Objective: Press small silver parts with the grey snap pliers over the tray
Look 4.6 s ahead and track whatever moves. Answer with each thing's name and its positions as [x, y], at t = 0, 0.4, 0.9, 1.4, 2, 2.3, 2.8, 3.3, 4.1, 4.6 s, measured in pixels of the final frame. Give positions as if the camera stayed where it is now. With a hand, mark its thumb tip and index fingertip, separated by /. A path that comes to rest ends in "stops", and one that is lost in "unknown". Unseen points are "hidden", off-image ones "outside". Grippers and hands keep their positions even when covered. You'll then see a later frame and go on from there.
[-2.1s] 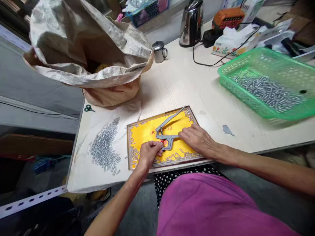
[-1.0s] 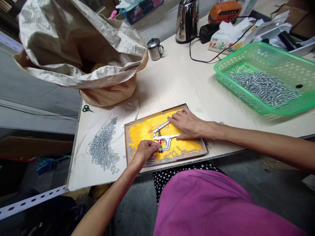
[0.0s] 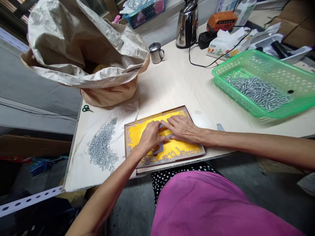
grey snap pliers: [163, 136] [155, 141] [162, 137] [161, 135] [159, 137] [163, 133] [162, 133] [162, 134] [162, 136] [161, 139]
small silver part: hidden hidden hidden hidden [153, 144] [157, 147] [150, 142] [154, 143] [157, 147] [158, 150]
left hand: [166, 135]/[162, 130] [156, 118]/[157, 122] [121, 121]/[124, 123] [120, 130]/[123, 131] [153, 143]/[152, 144] [154, 148]/[156, 148] [148, 143]/[150, 143] [154, 141]/[154, 144] [160, 144]/[156, 149] [162, 148]/[156, 153]
right hand: [168, 134]/[164, 125] [169, 135]/[168, 135] [180, 136]/[175, 136] [176, 135]/[174, 134] [174, 133]/[173, 135] [177, 132]/[177, 134] [177, 131]/[176, 134] [178, 132]/[175, 134] [176, 134]/[173, 135] [174, 136]/[172, 137]

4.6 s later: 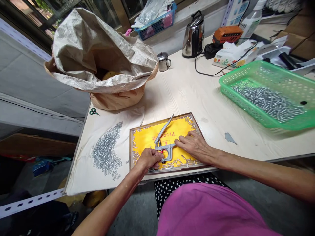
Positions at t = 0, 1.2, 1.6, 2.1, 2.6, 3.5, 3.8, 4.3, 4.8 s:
grey snap pliers: [166, 146] [167, 146] [167, 148] [172, 138] [165, 146] [163, 140] [164, 144] [167, 142] [174, 137]
small silver part: hidden hidden hidden hidden hidden hidden hidden [138, 136] [147, 146]
left hand: [168, 154]/[161, 160] [167, 155]/[162, 161] [168, 153]/[161, 141] [171, 142]/[171, 136] [163, 135]/[168, 132] [118, 132]/[120, 132] [119, 134]/[121, 134] [136, 137]/[137, 137] [145, 146]/[147, 147]
right hand: [180, 143]/[178, 144] [177, 148]/[169, 130] [176, 148]/[169, 134] [178, 137]/[176, 138] [177, 143]/[176, 143] [183, 144]/[178, 142] [181, 147]/[179, 146] [184, 144]/[186, 149] [190, 140]/[194, 144]

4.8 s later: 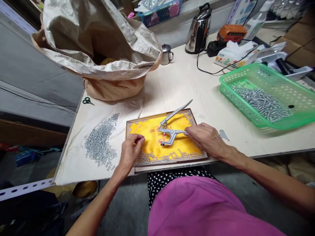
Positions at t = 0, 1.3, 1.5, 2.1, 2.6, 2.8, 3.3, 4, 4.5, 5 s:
grey snap pliers: [171, 131] [170, 133] [169, 133] [167, 137] [169, 137] [169, 137] [174, 138] [166, 140] [158, 138] [164, 137]
small silver part: [144, 139] [163, 143] [162, 144] [161, 148] [161, 148] [160, 148] hidden hidden hidden hidden
left hand: [142, 138]/[144, 139] [165, 141]/[162, 143] [165, 142]/[161, 146] [165, 146]/[156, 152] [165, 146]/[156, 152] [164, 145]/[156, 153] [174, 141]/[171, 128] [168, 139]/[164, 128] [137, 121]/[138, 120] [112, 125]/[115, 126]
right hand: [187, 135]/[190, 138] [182, 136]/[179, 137] [181, 136]/[178, 137] [179, 139]/[176, 139] [176, 141]/[170, 123] [175, 140]/[170, 124] [173, 140]/[168, 125] [171, 139]/[169, 133] [177, 139]/[174, 141] [184, 142]/[179, 142]

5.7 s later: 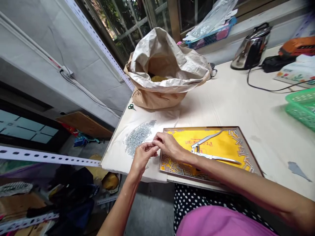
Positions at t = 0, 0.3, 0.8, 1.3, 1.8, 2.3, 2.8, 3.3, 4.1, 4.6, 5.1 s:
grey snap pliers: [207, 152] [207, 152] [207, 152] [207, 152] [210, 152] [218, 148] [212, 152] [212, 152] [220, 150] [207, 154] [209, 149]
small silver part: [154, 145] [149, 148] [147, 146] [137, 145] [191, 155] [198, 158] [198, 162] [197, 162] hidden hidden hidden
left hand: [160, 147]/[156, 147] [154, 148]/[150, 149] [152, 146]/[149, 147] [140, 143]/[137, 145] [196, 156]/[190, 156] [203, 157]/[196, 158] [203, 163]/[196, 164] [200, 162]/[195, 165] [213, 155]/[210, 149] [203, 140]/[204, 139] [157, 120]/[157, 120]
right hand: [154, 141]/[155, 144] [149, 146]/[150, 147] [148, 144]/[148, 146] [156, 140]/[156, 144] [219, 158]/[219, 159] [221, 156]/[216, 157] [216, 156]/[216, 157] [215, 155]/[208, 136] [220, 152]/[220, 149] [218, 153]/[214, 149] [236, 157]/[236, 162]

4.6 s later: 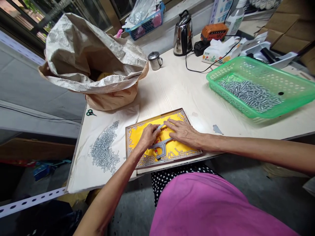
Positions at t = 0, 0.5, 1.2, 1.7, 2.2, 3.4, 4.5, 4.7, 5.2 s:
grey snap pliers: [160, 142] [161, 138] [168, 141] [163, 139] [163, 139] [164, 138] [164, 139] [165, 138] [165, 135]
small silver part: hidden hidden hidden [110, 148] [99, 155] [159, 146] [159, 147] hidden hidden
left hand: [159, 129]/[161, 128] [114, 123]/[115, 123] [114, 136]/[114, 137] unknown
right hand: [171, 137]/[169, 135] [179, 137]/[181, 141] [185, 143]/[184, 144] [113, 148]/[116, 155] [110, 152]/[109, 152] [175, 137]/[173, 140] [172, 139]/[165, 128] [169, 137]/[161, 128] [171, 129]/[171, 132]

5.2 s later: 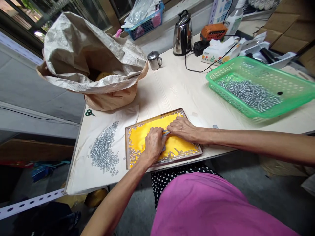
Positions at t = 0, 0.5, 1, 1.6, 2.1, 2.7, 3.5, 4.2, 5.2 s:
grey snap pliers: [165, 135] [154, 139] [159, 143] [159, 141] [157, 144] [157, 136] [157, 137] [157, 137] [154, 140]
small silver part: hidden hidden hidden [117, 133] [153, 151] [154, 144] [153, 147] [153, 146] hidden
left hand: [167, 136]/[164, 134] [152, 125]/[155, 121] [112, 134]/[114, 134] [118, 133]/[120, 134] [153, 149]/[154, 152] [154, 143]/[154, 146] [155, 145]/[153, 148] [153, 144]/[151, 146] [155, 133]/[155, 126]
right hand: [171, 129]/[171, 132] [167, 136]/[168, 138] [174, 142]/[178, 146] [175, 140]/[175, 143] [172, 140]/[172, 143] [170, 133]/[170, 135] [166, 138]/[156, 121] [165, 137]/[164, 125] [162, 133]/[160, 132]

